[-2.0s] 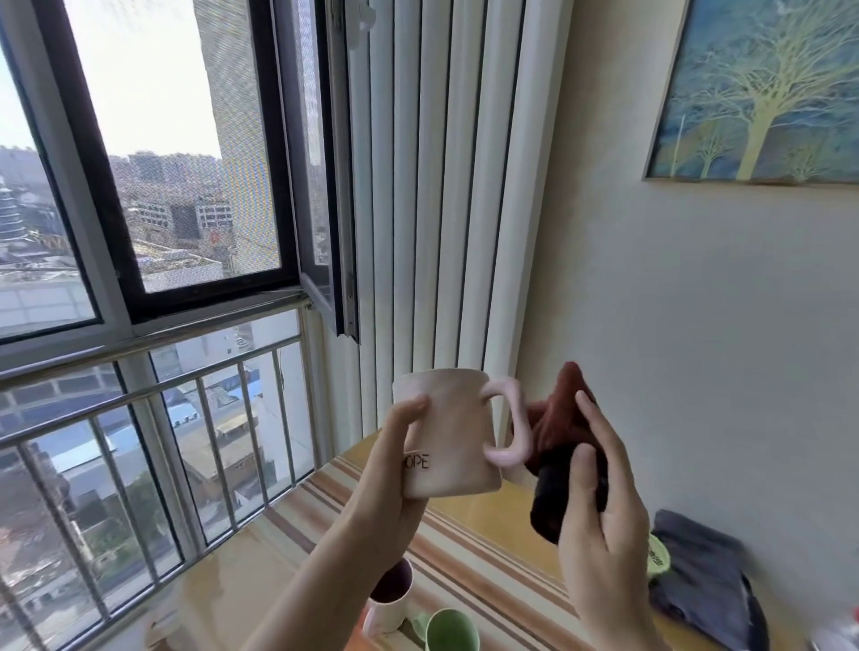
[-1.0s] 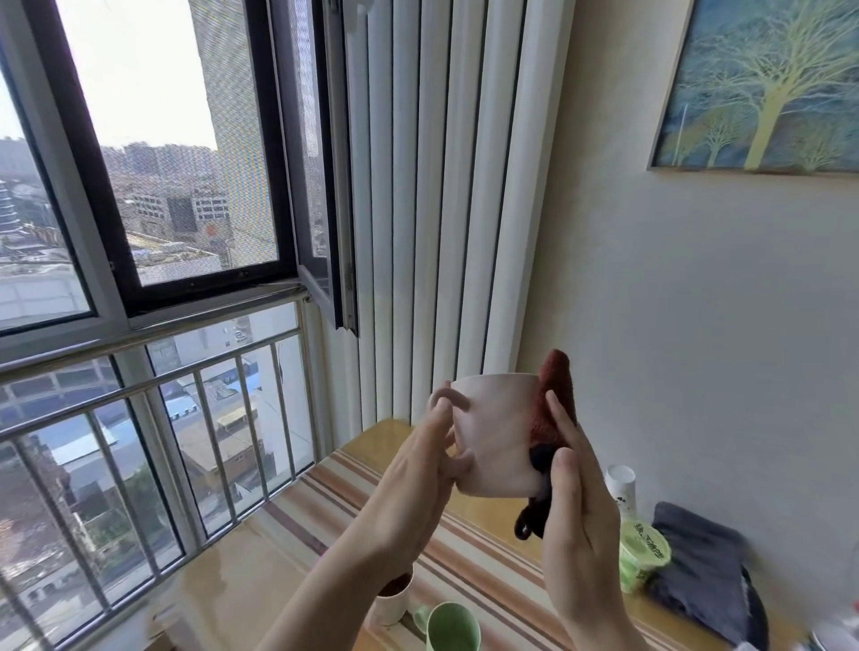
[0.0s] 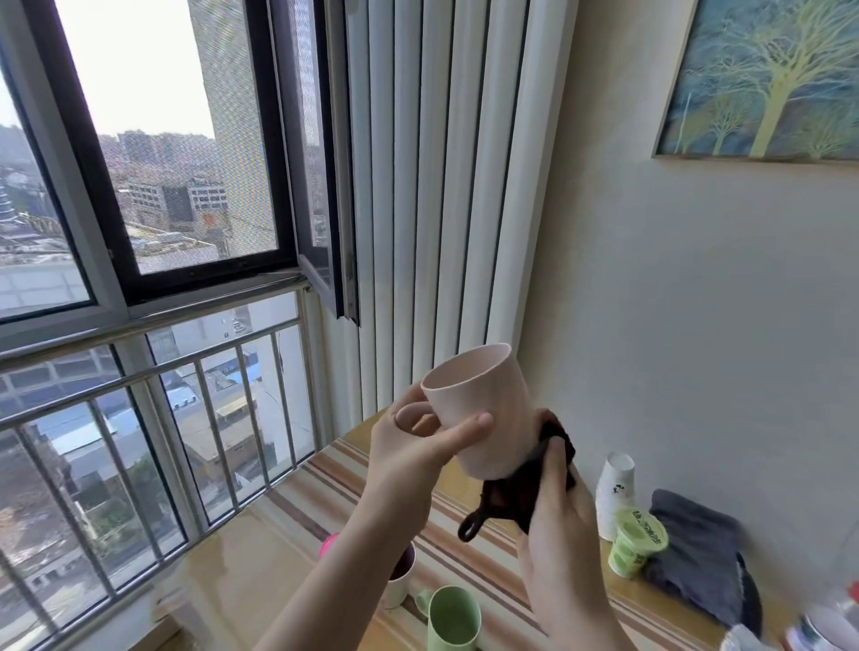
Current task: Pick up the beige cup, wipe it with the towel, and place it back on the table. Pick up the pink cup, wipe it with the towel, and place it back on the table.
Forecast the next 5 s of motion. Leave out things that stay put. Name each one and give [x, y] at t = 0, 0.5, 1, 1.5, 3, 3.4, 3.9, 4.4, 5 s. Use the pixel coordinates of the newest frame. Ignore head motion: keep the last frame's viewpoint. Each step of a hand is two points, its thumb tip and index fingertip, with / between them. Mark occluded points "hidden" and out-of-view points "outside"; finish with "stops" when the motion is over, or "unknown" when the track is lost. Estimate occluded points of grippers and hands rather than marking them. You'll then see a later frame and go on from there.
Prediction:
beige mug with black lettering: [483, 411] [433, 438] [326, 524] [342, 607] [353, 619] stops
pale pink mug with dark interior: [401, 575] [401, 575] [401, 575] [401, 575] [406, 507] [431, 398] [482, 420] [476, 413] [453, 401]
brown and black towel: [526, 481] [480, 459] [454, 539] [448, 573] [495, 510] [470, 408] [532, 415] [529, 419] [504, 410]
left hand: [491, 430]/[466, 409] [460, 454]/[431, 425] [340, 541]/[316, 505] [352, 649]/[329, 590] [386, 482]/[399, 485] [411, 382]/[430, 412] [423, 364]/[456, 361] [506, 390]/[485, 359] [487, 368]/[471, 355]
right hand: [548, 433]/[523, 413] [467, 481]/[474, 411] [424, 554]/[433, 511] [433, 563]/[431, 547] [504, 494]/[490, 475] [441, 440]/[445, 385] [533, 412]/[547, 342] [531, 431]/[545, 356] [493, 424]/[519, 344]

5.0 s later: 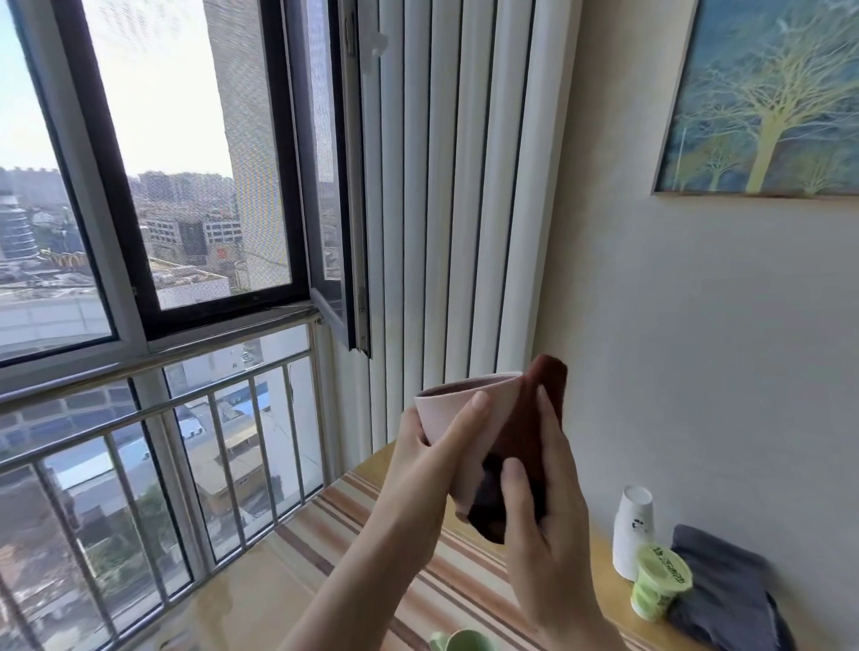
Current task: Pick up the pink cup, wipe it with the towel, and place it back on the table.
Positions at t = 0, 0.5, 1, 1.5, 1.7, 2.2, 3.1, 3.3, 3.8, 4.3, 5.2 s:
pale pink mug with dark interior: [470, 436] [480, 414] [462, 447] [436, 424] [461, 444] [426, 409] [440, 425] [440, 446] [447, 499] [454, 545] [445, 593]
bright pink plastic cup: [355, 602] [355, 602] [355, 602] [355, 602] [355, 602] [355, 602] [355, 602] [355, 602] [355, 602] [355, 602] [353, 581]
brown and black towel: [521, 446] [520, 438] [553, 427] [517, 474] [530, 453] [508, 493] [484, 462] [494, 493] [500, 483] [531, 577] [471, 565]
left hand: [504, 406]/[486, 391] [481, 382]/[489, 386] [468, 409]/[465, 412] [442, 390]/[440, 387] [445, 410]/[480, 411] [422, 380]/[431, 362] [443, 407]/[472, 431] [429, 413]/[444, 441] [460, 505]/[459, 470] [475, 560]/[443, 522] [372, 613]/[331, 569]
right hand: [511, 460]/[533, 381] [510, 454]/[542, 383] [570, 416]/[575, 357] [534, 459]/[530, 412] [552, 421]/[526, 375] [533, 462]/[509, 416] [465, 503]/[460, 447] [503, 528]/[476, 487] [510, 507]/[492, 458] [516, 572]/[512, 550] [459, 547]/[455, 543]

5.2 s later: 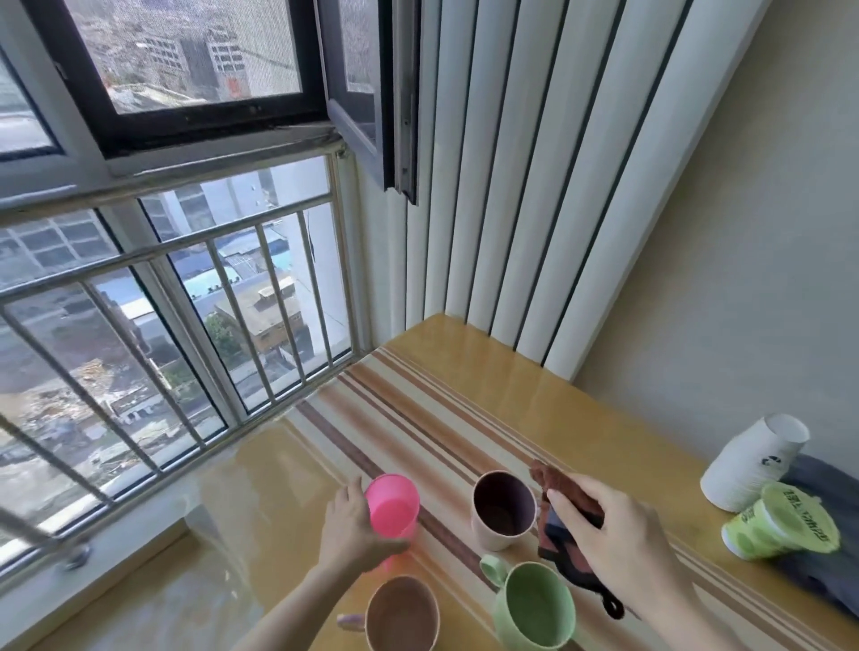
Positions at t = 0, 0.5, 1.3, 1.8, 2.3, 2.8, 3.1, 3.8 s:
bright pink plastic cup: [392, 509] [392, 488] hidden hidden hidden hidden hidden hidden
brown and black towel: [569, 526] [566, 545] hidden hidden hidden hidden hidden hidden
left hand: [413, 533]/[361, 471] [414, 517]/[375, 473] outside/[669, 287] unknown

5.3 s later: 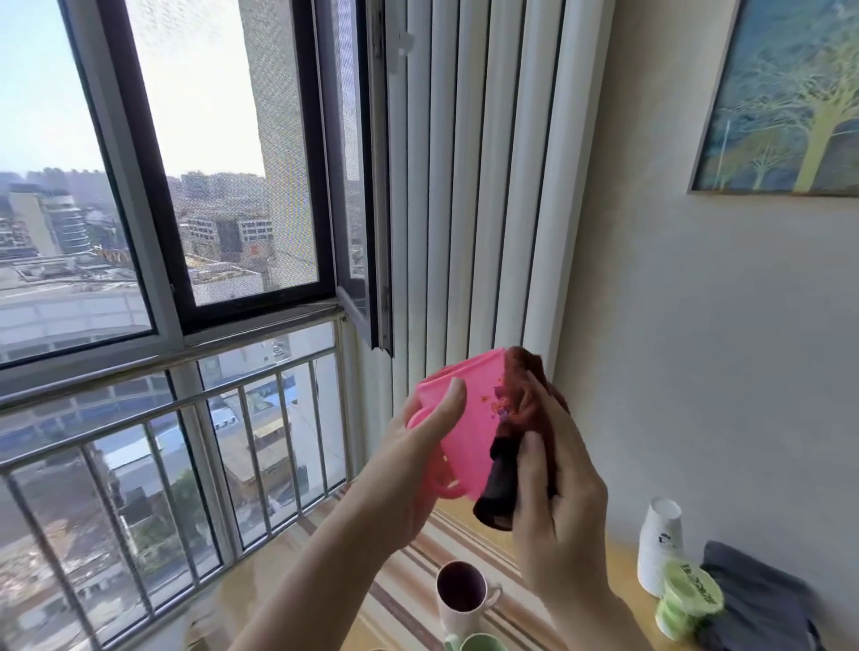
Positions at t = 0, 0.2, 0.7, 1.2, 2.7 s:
bright pink plastic cup: [471, 423] [474, 415] [449, 404] [434, 448] [384, 578]
brown and black towel: [517, 434] [546, 445] [495, 491] [481, 469] [534, 640]
left hand: [480, 400]/[481, 381] [466, 382]/[475, 387] [455, 384]/[439, 354] [436, 422]/[430, 406] [373, 611]/[369, 583]
right hand: [534, 433]/[525, 375] [577, 430]/[527, 423] [477, 488]/[492, 428] [472, 482]/[475, 423] [530, 631]/[536, 612]

